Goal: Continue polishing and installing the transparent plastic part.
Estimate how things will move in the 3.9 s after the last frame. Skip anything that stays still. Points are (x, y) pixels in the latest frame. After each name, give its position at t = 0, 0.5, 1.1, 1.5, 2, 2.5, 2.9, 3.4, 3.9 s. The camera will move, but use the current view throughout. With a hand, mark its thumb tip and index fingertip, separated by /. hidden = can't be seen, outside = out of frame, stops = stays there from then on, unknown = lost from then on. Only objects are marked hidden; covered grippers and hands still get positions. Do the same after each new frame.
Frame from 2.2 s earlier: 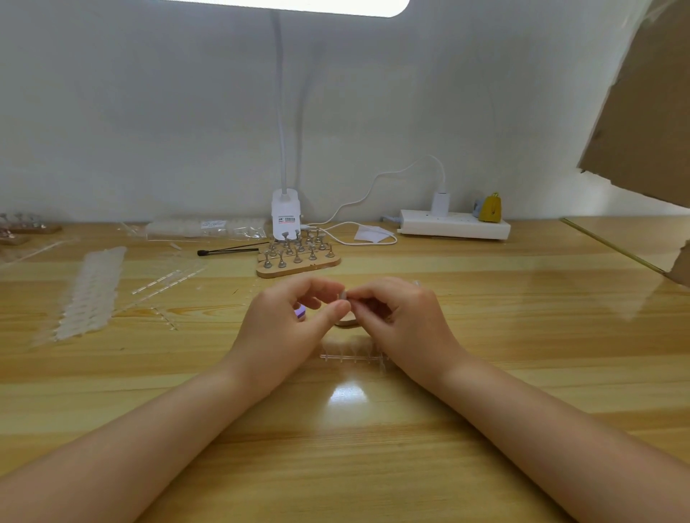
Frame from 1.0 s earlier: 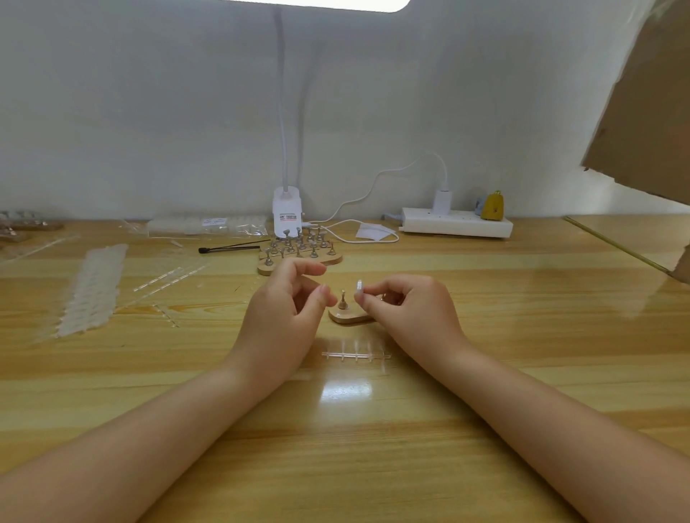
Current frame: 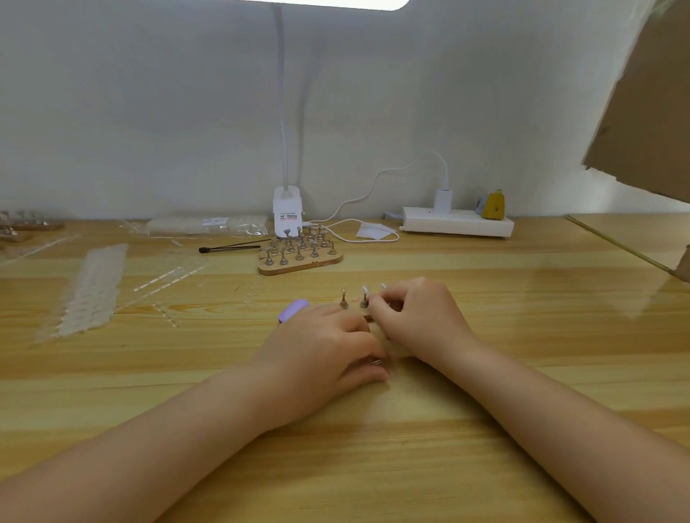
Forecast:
strip of clear nail tips: (377, 360) (336, 316) (335, 321) (336, 322) (333, 323) (325, 317) (323, 341) (316, 365) (316, 365)
clear nail tip: hidden hidden hidden hidden hidden (332, 305) (331, 293) (338, 297) (346, 291)
left hand: (391, 368)/(377, 360) (331, 298)/(341, 285) (346, 305)/(353, 290) (350, 311)/(351, 307) (346, 310)/(348, 309) (332, 292)/(333, 300) (333, 294)/(335, 292) (342, 307)/(337, 297) (319, 293)/(301, 282)
right hand: (372, 296)/(390, 324) (344, 314)/(344, 326) (347, 306)/(345, 321) (350, 306)/(341, 316) (349, 309)/(339, 318) (343, 312)/(336, 312) (334, 342)/(327, 337) (338, 299)/(333, 311) (344, 289)/(348, 298)

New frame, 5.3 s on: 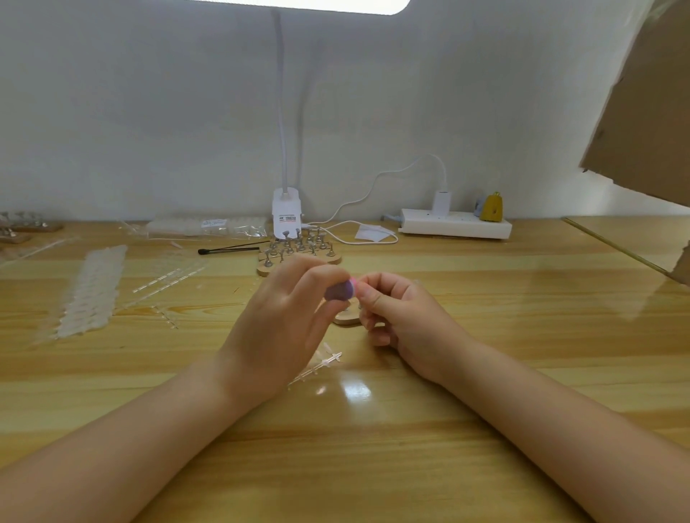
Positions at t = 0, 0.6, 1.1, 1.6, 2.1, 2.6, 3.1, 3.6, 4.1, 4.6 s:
purple nail buffer block: (339, 289) (334, 288) (346, 287) (335, 294) (339, 292) (363, 309) (334, 291) (372, 321) (341, 296) (351, 302)
left hand: (343, 297)/(347, 272) (330, 297)/(340, 270) (344, 294)/(351, 267) (334, 306)/(339, 282) (341, 300)/(346, 277) (354, 310)/(365, 292) (334, 292)/(344, 274) (362, 312)/(376, 296) (333, 297)/(346, 278) (349, 298)/(357, 284)
right hand: (351, 288)/(350, 295) (354, 286)/(353, 292) (354, 287)/(353, 293) (356, 289)/(353, 296) (354, 289)/(354, 299) (352, 304)/(353, 303) (354, 294)/(359, 303) (358, 300)/(363, 311) (359, 299)/(362, 309) (353, 295)/(355, 303)

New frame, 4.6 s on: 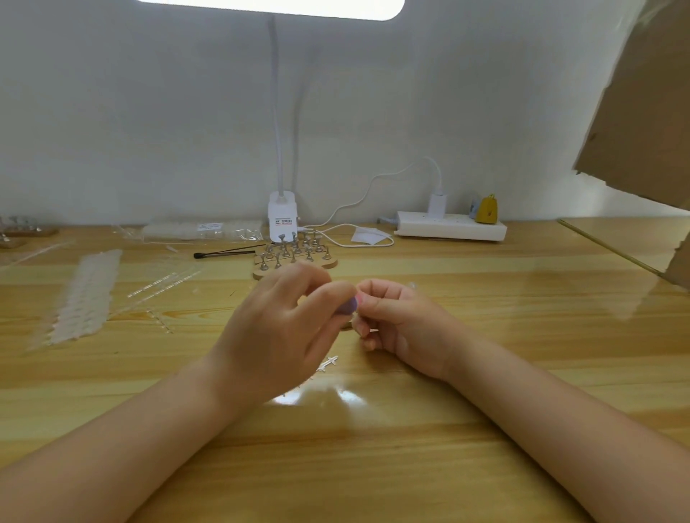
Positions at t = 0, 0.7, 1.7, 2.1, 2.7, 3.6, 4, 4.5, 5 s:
purple nail buffer block: (346, 305) (339, 289) (327, 296) (321, 297) (327, 295) (338, 303) (329, 295) (340, 293) (325, 291)
clear nail tip: hidden hidden (361, 284) (355, 295) stops
left hand: (344, 302)/(351, 287) (336, 300)/(344, 272) (328, 307)/(330, 288) (325, 305)/(326, 287) (330, 305)/(331, 283) (332, 310)/(346, 287) (322, 303)/(335, 280) (332, 296)/(343, 271) (323, 295)/(328, 275)
right hand: (348, 298)/(351, 306) (354, 291)/(353, 294) (362, 285)/(359, 295) (351, 298)/(361, 297) (350, 298)/(344, 304) (345, 299)/(341, 309) (347, 298)/(340, 307) (343, 297)/(338, 309) (352, 298)/(349, 310)

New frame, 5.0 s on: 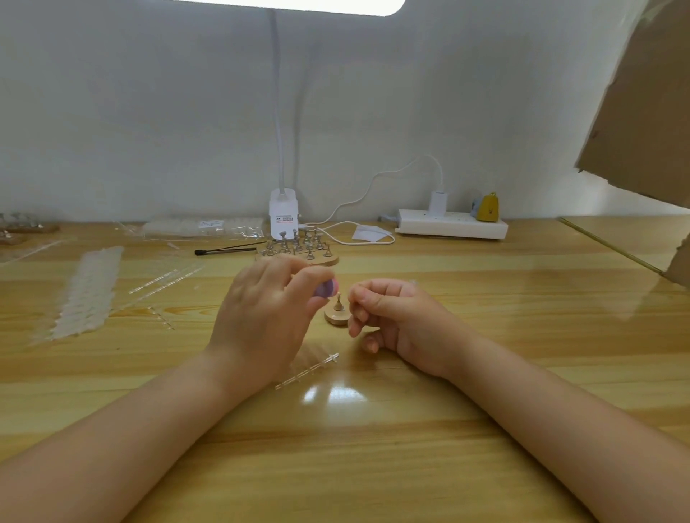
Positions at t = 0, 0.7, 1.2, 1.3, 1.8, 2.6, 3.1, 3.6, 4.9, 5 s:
purple nail buffer block: (326, 288) (323, 284) (338, 299) (323, 289) (347, 302) (327, 284) (325, 289) (295, 305) stops
left hand: (324, 292)/(329, 272) (325, 285)/(333, 269) (338, 304)/(343, 282) (325, 294)/(325, 279) (339, 298)/(352, 277) (327, 290)/(333, 266) (324, 291)/(326, 280) (329, 289)/(332, 265) (304, 289)/(306, 281) (308, 300)/(308, 288)
right hand: (352, 295)/(349, 307) (347, 296)/(341, 305) (348, 295)/(344, 307) (350, 295)/(349, 307) (346, 297)/(339, 307) (349, 295)/(347, 304) (348, 295)/(344, 303) (344, 296)/(338, 303) stops

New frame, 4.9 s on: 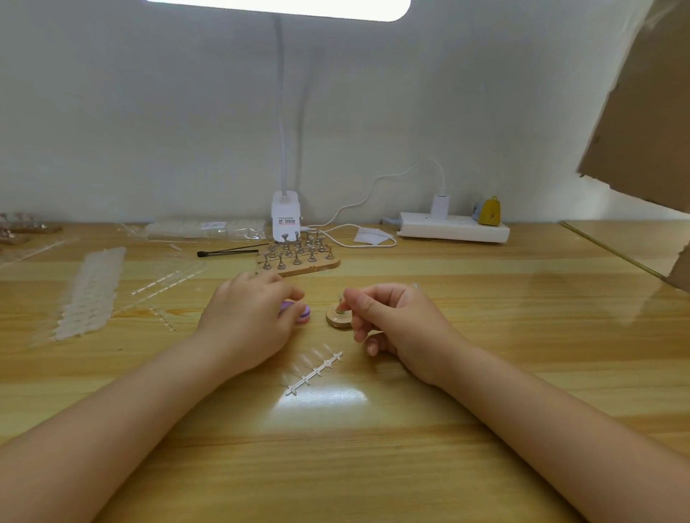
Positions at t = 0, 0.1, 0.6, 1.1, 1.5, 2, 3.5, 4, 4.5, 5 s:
purple nail buffer block: (296, 312) (298, 309) (323, 289) (358, 303) (343, 301) (330, 289) (346, 296) (332, 281) (289, 304) hidden
left hand: (306, 292)/(308, 284) (310, 302)/(310, 290) (324, 293)/(330, 279) (351, 299)/(363, 281) (335, 297)/(346, 282) (318, 289)/(332, 274) (335, 299)/(351, 277) (330, 284)/(341, 264) (309, 291)/(302, 292) (344, 303)/(348, 294)

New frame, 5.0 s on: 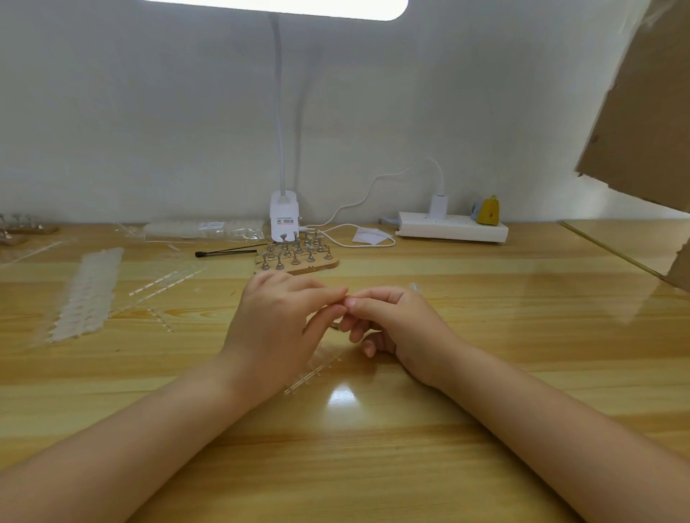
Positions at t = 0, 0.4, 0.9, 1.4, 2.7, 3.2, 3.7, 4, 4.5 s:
small metal nail stand: (339, 307) (339, 307) (339, 307) (341, 315) (344, 305) (345, 303) (352, 298) (349, 295) (345, 304)
clear nail tip: (345, 299) (328, 299) (331, 307) (335, 310) (340, 303) (336, 305) (342, 303) (342, 294) (343, 300)
left hand: (342, 304)/(347, 294) (321, 305)/(330, 297) (325, 307)/(336, 296) (326, 311)/(341, 305) (340, 310)/(342, 305) (331, 311)/(335, 311) (341, 309)/(345, 298) (341, 301)/(343, 288) (335, 315)/(332, 317)
right hand: (342, 305)/(333, 311) (357, 296)/(350, 312) (348, 302)/(350, 314) (343, 307)/(339, 308) (344, 307)/(337, 307) (341, 308)/(343, 309) (342, 302)/(345, 304) (343, 294)/(346, 299) (337, 307)/(343, 310)

